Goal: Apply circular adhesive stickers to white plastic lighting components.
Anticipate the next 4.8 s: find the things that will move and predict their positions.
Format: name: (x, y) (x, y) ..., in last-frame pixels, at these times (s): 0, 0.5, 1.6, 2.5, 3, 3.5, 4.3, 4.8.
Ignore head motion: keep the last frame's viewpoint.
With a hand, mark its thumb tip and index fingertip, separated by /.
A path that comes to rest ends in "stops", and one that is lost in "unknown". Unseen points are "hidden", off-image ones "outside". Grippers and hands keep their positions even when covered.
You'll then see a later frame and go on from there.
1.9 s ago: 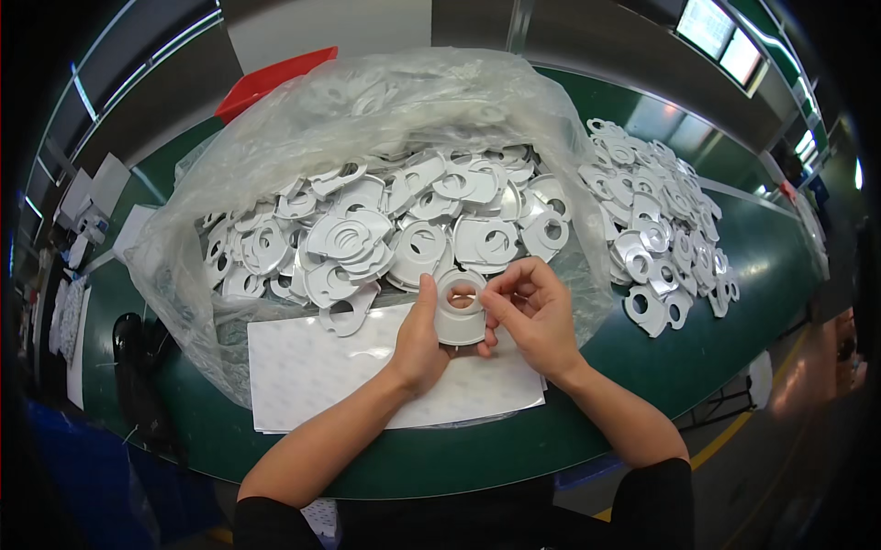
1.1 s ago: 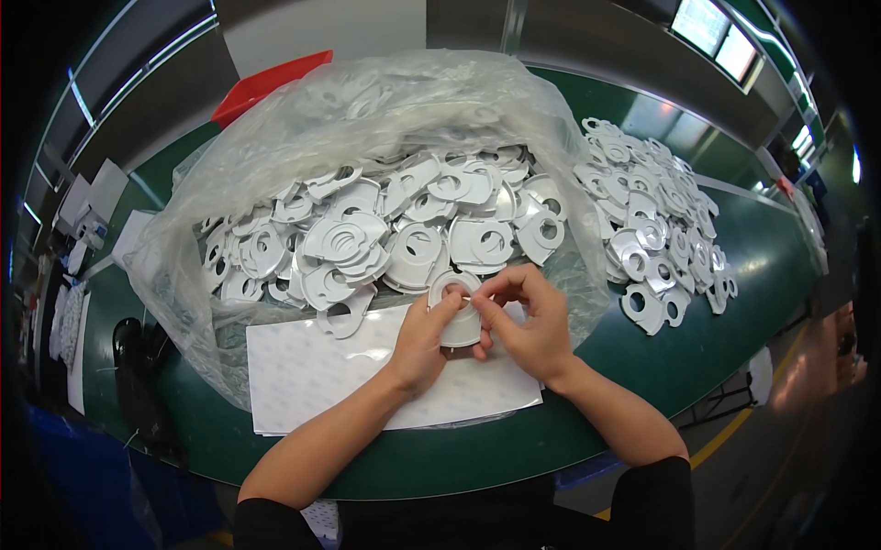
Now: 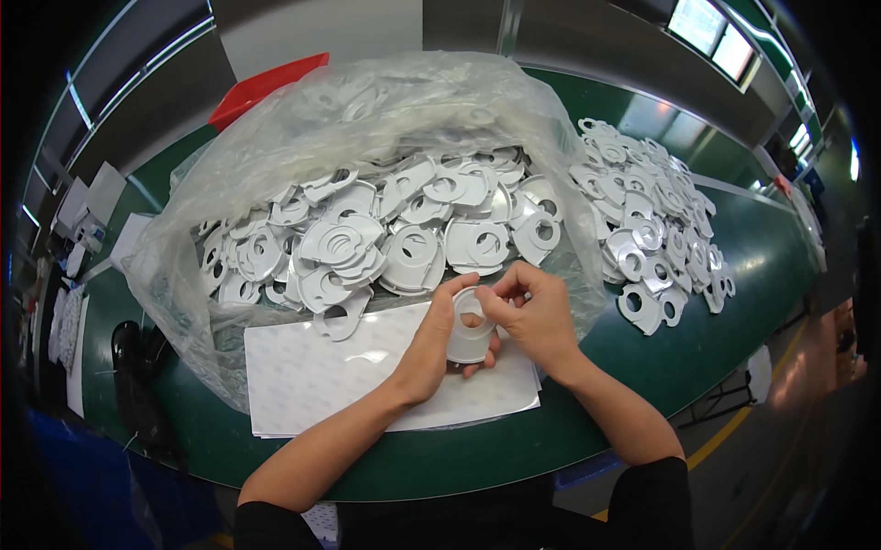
white plastic lighting component: (469, 327) (472, 328) (642, 187) hidden hidden hidden hidden hidden
white plastic lighting component: (339, 239) (339, 239) hidden (471, 312) (447, 300) (456, 304) stops
clear circular sticker: hidden hidden hidden hidden hidden (555, 312) (488, 266) (461, 293)
left hand: (450, 297)/(477, 281) (440, 278)/(477, 280) (351, 244)/(356, 200) (441, 267)/(460, 297) (410, 269)/(450, 287) (419, 269)/(477, 281) (449, 279)/(475, 294) (419, 271)/(482, 293)
right hand: (480, 295)/(496, 301) (472, 323)/(512, 311) (627, 217)/(617, 205) (520, 363)/(519, 333) (517, 369)/(523, 356) (539, 302)/(543, 302) (505, 266)/(496, 275) (482, 295)/(485, 299)

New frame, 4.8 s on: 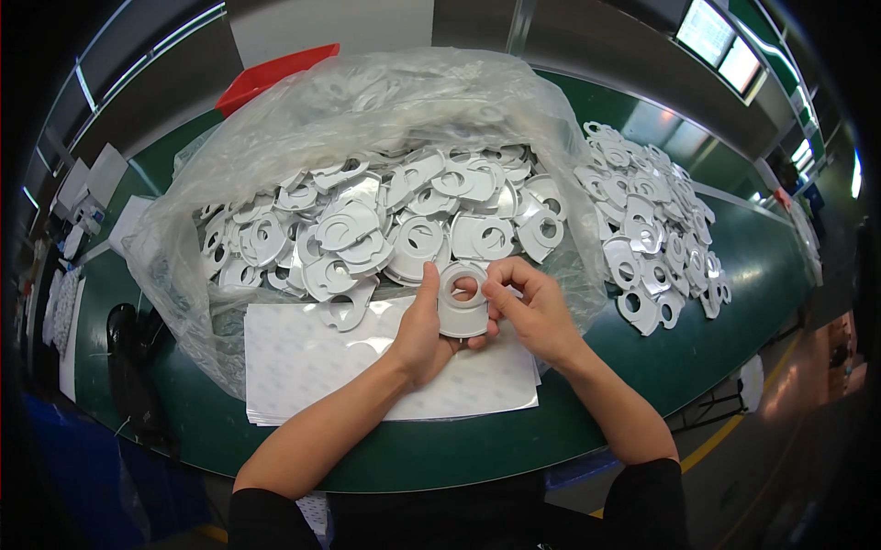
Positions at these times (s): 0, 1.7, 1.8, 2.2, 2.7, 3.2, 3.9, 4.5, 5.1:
white plastic lighting component: (463, 301) (473, 310) (473, 311) (478, 315) (468, 308) (637, 173) hidden hidden hidden
white plastic lighting component: (346, 227) (346, 227) (346, 227) (346, 227) (346, 227) (346, 227) (336, 207) (461, 294) (468, 299)
clear circular sticker: (465, 286) (474, 298) (475, 298) (482, 300) (471, 293) hidden hidden hidden hidden
clear circular sticker: hidden hidden hidden hidden hidden hidden hidden (504, 346) (525, 404)
left hand: (424, 262)/(486, 287) (431, 268)/(496, 296) (431, 270)/(497, 298) (438, 268)/(502, 306) (424, 255)/(486, 298) (438, 252)/(429, 227) (345, 216)/(329, 207) (425, 254)/(464, 284) (434, 264)/(482, 285)
right hand: (486, 288)/(488, 292) (494, 285)/(492, 288) (493, 284)/(494, 289) (472, 294)/(504, 298) (491, 294)/(503, 290) (636, 211)/(627, 205) (519, 391)/(517, 366) (519, 380)/(522, 362) (561, 400)/(571, 387)

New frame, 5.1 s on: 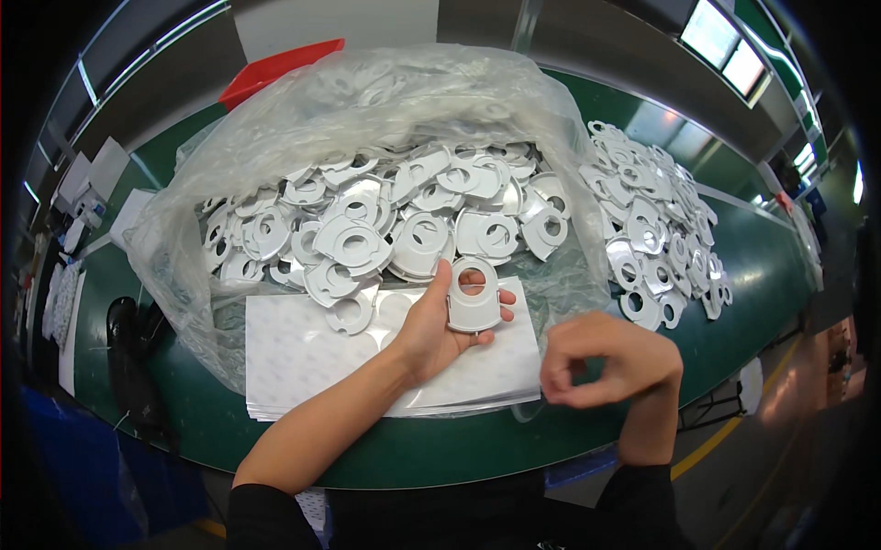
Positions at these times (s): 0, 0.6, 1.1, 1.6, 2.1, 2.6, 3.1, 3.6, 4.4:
white plastic lighting component: (474, 296) (476, 300) (477, 301) (475, 302) (475, 303) (482, 309) (490, 319) (488, 319) (481, 322)
clear circular sticker: (530, 401) (479, 283) (478, 285) (477, 284) (474, 286) (481, 293) (490, 302) (491, 303) (485, 307)
left hand: (440, 259)/(488, 282) (443, 261)/(491, 288) (443, 260)/(496, 292) (450, 261)/(495, 293) (481, 295)/(490, 295) (492, 304)/(495, 301) (492, 293)/(507, 306) (444, 261)/(503, 313) (445, 258)/(497, 316)
right hand: (566, 399)/(575, 386) (502, 286)/(512, 270) (500, 287)/(512, 275) (498, 287)/(509, 277) (499, 294)/(506, 276) (508, 289)/(502, 275) (504, 289)/(511, 294) (486, 313)/(522, 295) (504, 285)/(517, 293)

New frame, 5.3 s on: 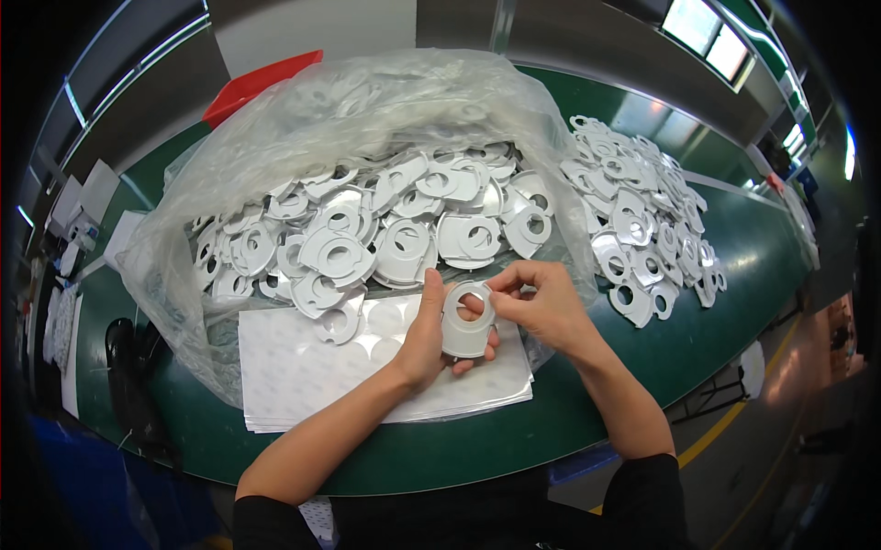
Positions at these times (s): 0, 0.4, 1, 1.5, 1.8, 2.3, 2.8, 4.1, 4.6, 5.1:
white plastic lighting component: (336, 253) (336, 253) (336, 253) (336, 253) (336, 261) (427, 280) (434, 287) (448, 299) stops
clear circular sticker: hidden hidden hidden hidden hidden hidden (461, 347) (451, 282) (452, 284) (444, 283)
left hand: (423, 266)/(484, 312) (421, 268)/(481, 307) (423, 261)/(482, 294) (340, 263)/(350, 228) (340, 256)/(342, 228) (420, 237)/(419, 275) (403, 260)/(445, 271) (414, 260)/(472, 281) (410, 258)/(468, 284) (406, 260)/(456, 280)
right hand: (493, 299)/(491, 294) (489, 306)/(488, 292) (482, 295)/(481, 279) (574, 221)/(571, 209) (471, 357)/(468, 329) (475, 360)/(475, 333) (475, 363)/(472, 353) (473, 287)/(482, 277) (471, 290)/(481, 280) (487, 296)/(469, 279)

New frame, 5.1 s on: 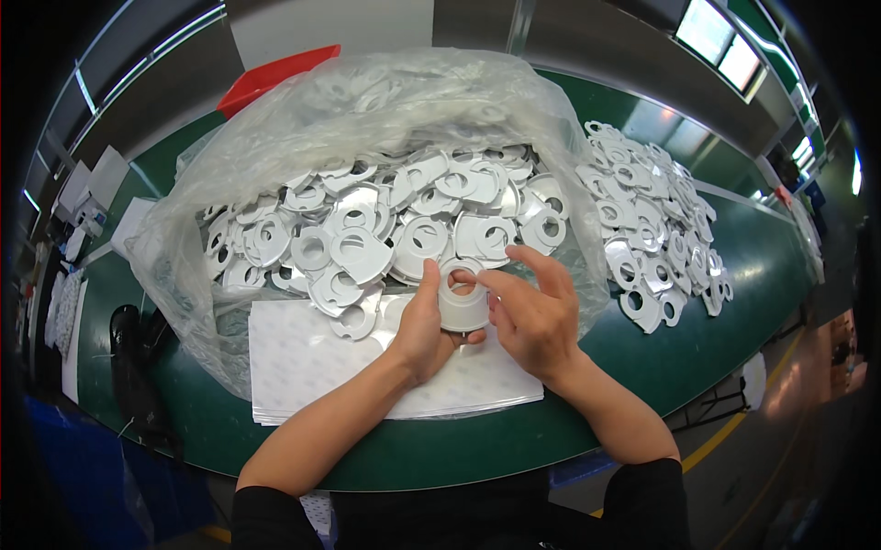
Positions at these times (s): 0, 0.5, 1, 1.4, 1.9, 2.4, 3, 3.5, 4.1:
white plastic lighting component: (463, 297) (473, 300) (479, 312) (482, 312) (474, 307) (641, 188) hidden hidden hidden
white plastic lighting component: (361, 256) (361, 256) (361, 256) (361, 256) (361, 256) (360, 257) (359, 259) (438, 250) (471, 292)
clear circular sticker: (463, 282) (473, 287) (482, 298) (485, 297) (477, 292) hidden hidden hidden hidden
clear circular sticker: hidden hidden hidden hidden hidden hidden hidden (490, 358) (559, 327)
left hand: (424, 257)/(473, 279) (434, 261)/(496, 286) (443, 267)/(507, 304) (439, 265)/(493, 302) (435, 252)/(493, 299) (438, 266)/(412, 232) (370, 258)/(347, 242) (428, 245)/(434, 228) (431, 258)/(479, 274)
right hand: (504, 296)/(488, 278) (497, 286)/(491, 281) (492, 282)/(511, 303) (480, 307)/(520, 297) (501, 288)/(513, 292) (626, 213)/(613, 206) (495, 388)/(493, 368) (494, 386)/(497, 370) (551, 314)/(554, 314)

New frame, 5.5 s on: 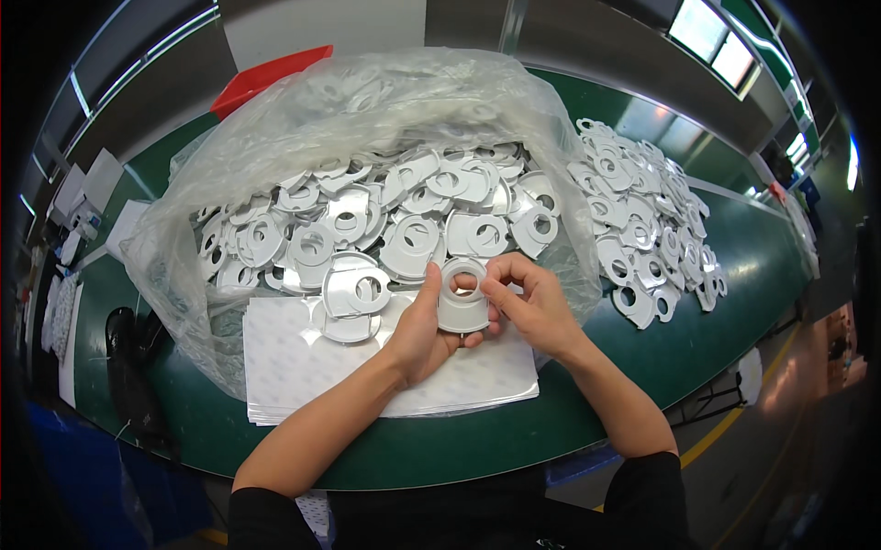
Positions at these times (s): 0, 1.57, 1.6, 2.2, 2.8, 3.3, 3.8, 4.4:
white plastic lighting component: (463, 297) (473, 311) (473, 311) (479, 315) (474, 317) hidden hidden hidden
white plastic lighting component: (355, 291) (355, 291) (355, 291) (355, 291) (355, 291) (356, 288) (358, 285) (439, 284)
clear circular sticker: (464, 280) (473, 296) (473, 296) (485, 300) (478, 302) hidden hidden hidden
left hand: (426, 263)/(483, 287) (482, 298)/(491, 308) (483, 299)/(492, 308) (436, 264)/(498, 309) (436, 258)/(487, 313) (393, 310)/(391, 249) (371, 285)/(372, 254) (399, 249)/(460, 253)
right hand: (485, 286)/(486, 290) (497, 285)/(490, 278) (497, 285)/(491, 280) (479, 304)/(517, 294) (498, 286)/(511, 293) (628, 207)/(614, 199) (480, 328)/(489, 297) (481, 333)/(482, 305)

